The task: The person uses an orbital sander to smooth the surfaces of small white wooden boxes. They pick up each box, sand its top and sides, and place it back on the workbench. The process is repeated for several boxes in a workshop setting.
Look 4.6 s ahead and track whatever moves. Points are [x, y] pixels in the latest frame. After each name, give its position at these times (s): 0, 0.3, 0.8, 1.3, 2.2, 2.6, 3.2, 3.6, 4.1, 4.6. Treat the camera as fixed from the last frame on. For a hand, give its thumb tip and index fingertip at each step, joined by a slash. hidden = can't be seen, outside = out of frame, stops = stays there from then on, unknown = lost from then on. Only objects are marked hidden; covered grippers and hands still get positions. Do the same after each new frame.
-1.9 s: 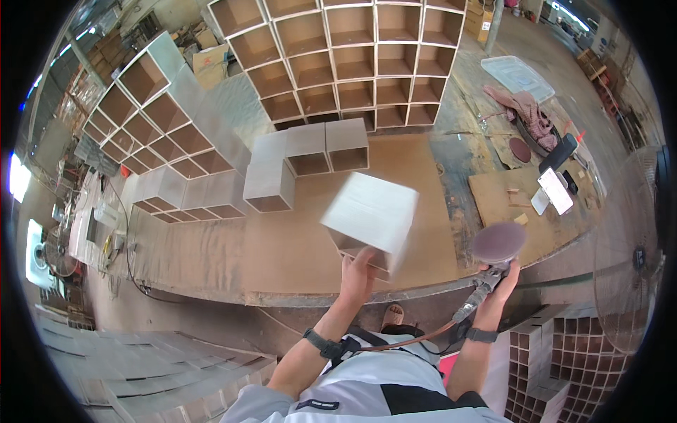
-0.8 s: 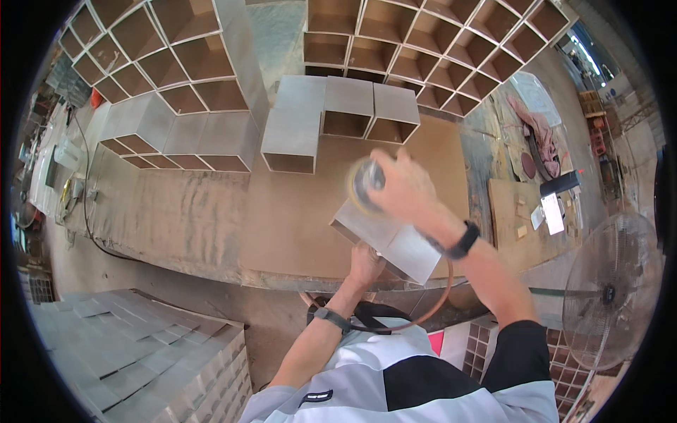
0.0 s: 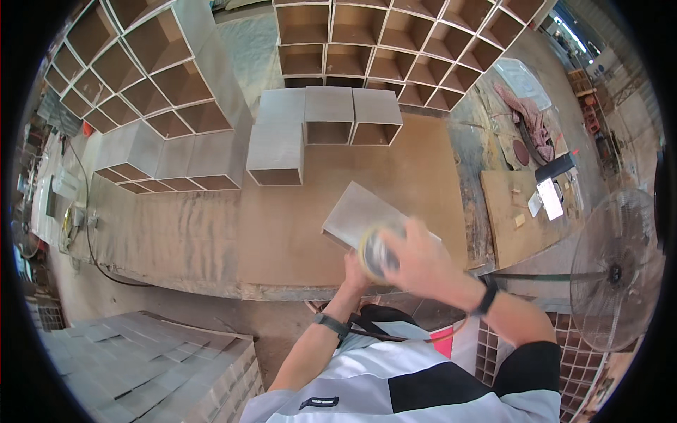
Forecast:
pneumatic orbital sander: [381, 255] [404, 270] [420, 238] [498, 213] [416, 267] [402, 259] [524, 213] [526, 227] [514, 252] [512, 256]
small white wooden box: [354, 214] [357, 220] [357, 220] [355, 219] [357, 220] [356, 220] [355, 218] [296, 221] [148, 154] [150, 152]
small white wooden box: [407, 235] [413, 242] [397, 251] [398, 246] [398, 241] [394, 237] [399, 246] [367, 238] [201, 144] [202, 142]
left hand: [378, 252]/[378, 240] [375, 253]/[379, 241] [373, 249]/[376, 238] [363, 254]/[365, 243] [368, 258]/[370, 244] [370, 258]/[368, 249] [363, 255]/[364, 244] [333, 253]/[331, 241] [178, 165]/[179, 162] [185, 157]/[180, 166]
right hand: [385, 258]/[382, 229] [408, 273]/[410, 248] [421, 244]/[422, 218] [501, 217]/[517, 193] [420, 273]/[417, 246] [407, 266]/[406, 238] [532, 215]/[538, 202] [533, 237]/[522, 223] [521, 263]/[515, 248] [518, 271]/[508, 254]

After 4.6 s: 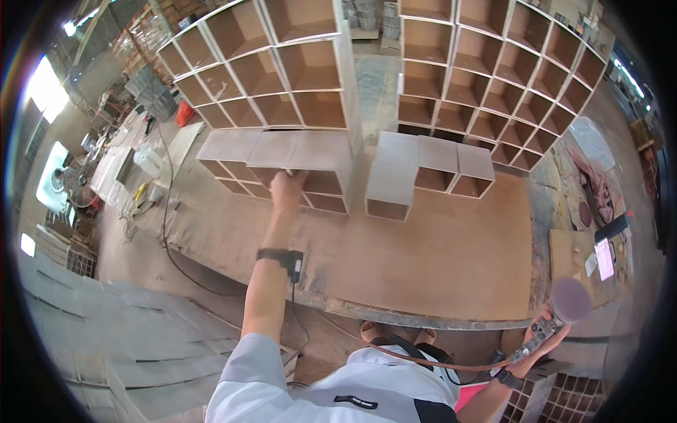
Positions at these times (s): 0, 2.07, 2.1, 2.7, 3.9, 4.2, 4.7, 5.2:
pneumatic orbital sander: [565, 307] [456, 244] [453, 251] [487, 268] [515, 259] [564, 274] [555, 307] [559, 265]
small white wooden box: [436, 164] [440, 274] [437, 275] [445, 272] [442, 275] [440, 273] [485, 293] [479, 288]
small white wooden box: [474, 171] [485, 289] [483, 291] [486, 292] [485, 286] [483, 284] [484, 248] [444, 256]
left hand: [303, 171]/[294, 177] [462, 300]/[463, 280] [462, 300]/[462, 279] [466, 299]/[465, 281] [455, 298]/[458, 287] [447, 306]/[449, 294] [463, 279]/[466, 275] [431, 292]/[425, 298]
right hand: [568, 320]/[562, 304] [453, 265]/[454, 241] [451, 266]/[452, 241] [484, 279]/[492, 253] [518, 258]/[524, 240] [565, 277]/[578, 266] [568, 312]/[559, 307] [559, 270]/[571, 244]

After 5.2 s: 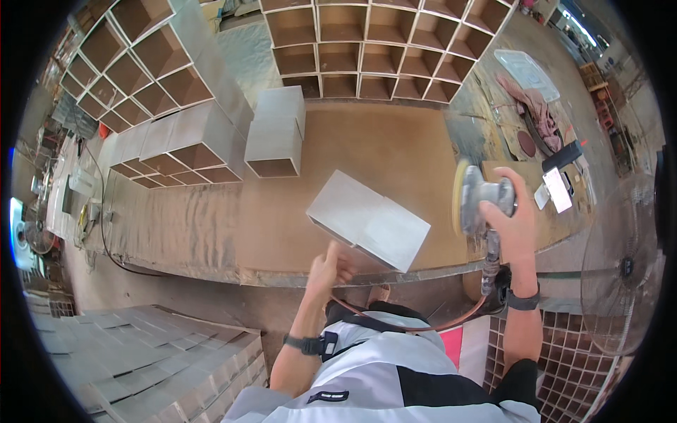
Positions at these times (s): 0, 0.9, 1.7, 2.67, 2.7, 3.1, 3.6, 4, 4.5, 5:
pneumatic orbital sander: [482, 198] [327, 218] [399, 220] [441, 199] [446, 198] [503, 221] [504, 227] [509, 228] [504, 225] [509, 230]
small white wooden box: [394, 236] [420, 230] [394, 245] [390, 232] [390, 231] [381, 231] [397, 224] [415, 226] stops
left hand: [344, 248]/[345, 254] [374, 249]/[373, 228] [369, 251]/[371, 234] [360, 245]/[358, 236] [359, 244]/[358, 236] [350, 240]/[349, 231] [366, 242]/[362, 235] [341, 222]/[332, 208] [328, 213]/[332, 205] [424, 237]/[423, 232]
right hand: [483, 204]/[496, 172] [337, 223]/[332, 198] [405, 229]/[410, 201] [439, 201]/[447, 175] [449, 197]/[458, 171] [520, 223]/[516, 214] [522, 237]/[510, 222] [521, 235]/[511, 222] [518, 234]/[507, 223] [521, 238]/[511, 226]

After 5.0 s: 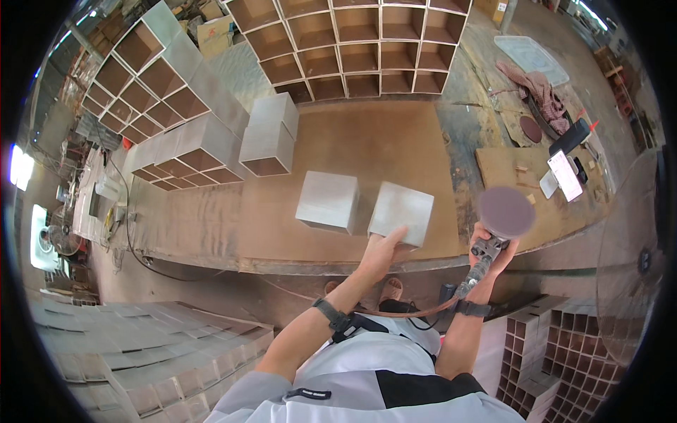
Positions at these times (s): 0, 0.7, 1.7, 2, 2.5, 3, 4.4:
pneumatic orbital sander: [502, 220] [498, 219] [330, 170] [327, 174] [370, 224] [392, 184] [500, 221]
small white wooden box: [402, 215] [382, 209] [406, 219] [402, 222] [400, 205] [397, 219] [375, 205]
small white wooden box: [328, 201] [328, 201] [346, 207] [342, 208] [343, 208] [344, 208] [319, 196]
left hand: [404, 227]/[408, 223] [410, 242]/[405, 228] [383, 238]/[376, 211] [375, 234]/[374, 212] [374, 230]/[370, 212] [372, 235]/[372, 217] [355, 224]/[349, 218]
right hand: [516, 228]/[505, 216] [518, 225]/[500, 216] [332, 172]/[333, 146] [331, 176]/[329, 155] [375, 232]/[372, 203] [394, 184]/[398, 160] [519, 230]/[501, 219]

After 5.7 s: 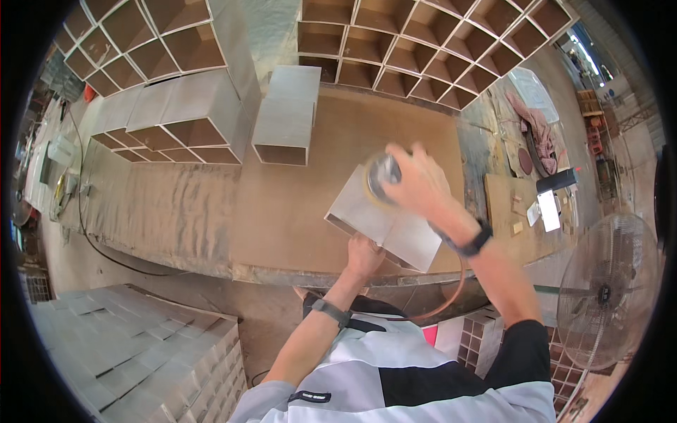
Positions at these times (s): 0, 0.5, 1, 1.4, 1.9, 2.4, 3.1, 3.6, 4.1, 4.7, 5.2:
pneumatic orbital sander: [384, 179] [346, 208] [420, 227] [404, 254] [450, 219] [522, 227] [507, 202] [493, 227] [489, 224] [498, 233] [508, 228]
small white wooden box: [360, 208] [365, 184] [368, 207] [366, 207] [362, 202] [352, 195] [102, 220] [76, 112] [80, 110] [84, 106] [84, 106]
small white wooden box: [415, 241] [423, 231] [408, 238] [418, 230] [409, 234] [393, 227] [166, 219] [111, 101] stops
left hand: [383, 245]/[385, 227] [388, 240]/[390, 220] [387, 250]/[388, 231] [385, 246]/[388, 228] [379, 240]/[381, 226] [355, 232]/[361, 222] [130, 240]/[128, 224] [94, 125]/[98, 113] [101, 116]/[100, 110] [191, 133]/[150, 135] outside
right hand: [386, 190]/[388, 162] [355, 214]/[356, 185] [422, 228]/[434, 203] [409, 252]/[425, 225] [452, 215]/[468, 193] [536, 239]/[529, 225] [512, 213]/[506, 196] [503, 241]/[492, 223] [498, 241]/[486, 225] [508, 249]/[492, 232] [519, 241]/[508, 228]

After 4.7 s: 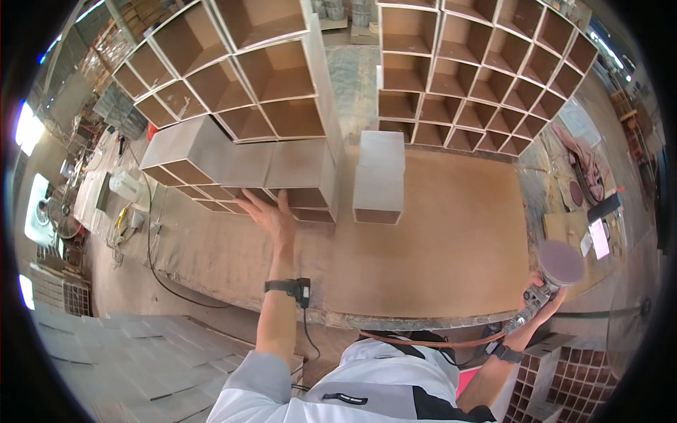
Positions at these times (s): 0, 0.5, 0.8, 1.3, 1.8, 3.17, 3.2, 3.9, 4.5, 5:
pneumatic orbital sander: [556, 271] [564, 265] [566, 257] [567, 258] [570, 270] [562, 243] [558, 237] [457, 248] [473, 254] [488, 286]
small white wooden box: [379, 195] [379, 195] [379, 195] [368, 191] [423, 178] [475, 271] [478, 271] [489, 280] [483, 279] [493, 261]
small white wooden box: [382, 149] [382, 149] [382, 149] [382, 149] [382, 149] [434, 275] [439, 275] [442, 276] [442, 274] [448, 277]
left hand: [284, 191]/[242, 190] outside outside [399, 205]/[377, 205] [443, 202]/[438, 210] [445, 294]/[444, 280] [451, 297]/[452, 282] [470, 294]/[469, 273] [467, 293]/[465, 276] [471, 290]/[469, 271]
right hand: [564, 284]/[551, 271] [574, 275]/[564, 265] [575, 265]/[566, 256] [576, 267]/[568, 258] [578, 280]/[568, 271] [579, 243]/[569, 235] [577, 235]/[567, 225] [461, 249]/[465, 224] [476, 258]/[481, 234] [489, 292]/[496, 267]

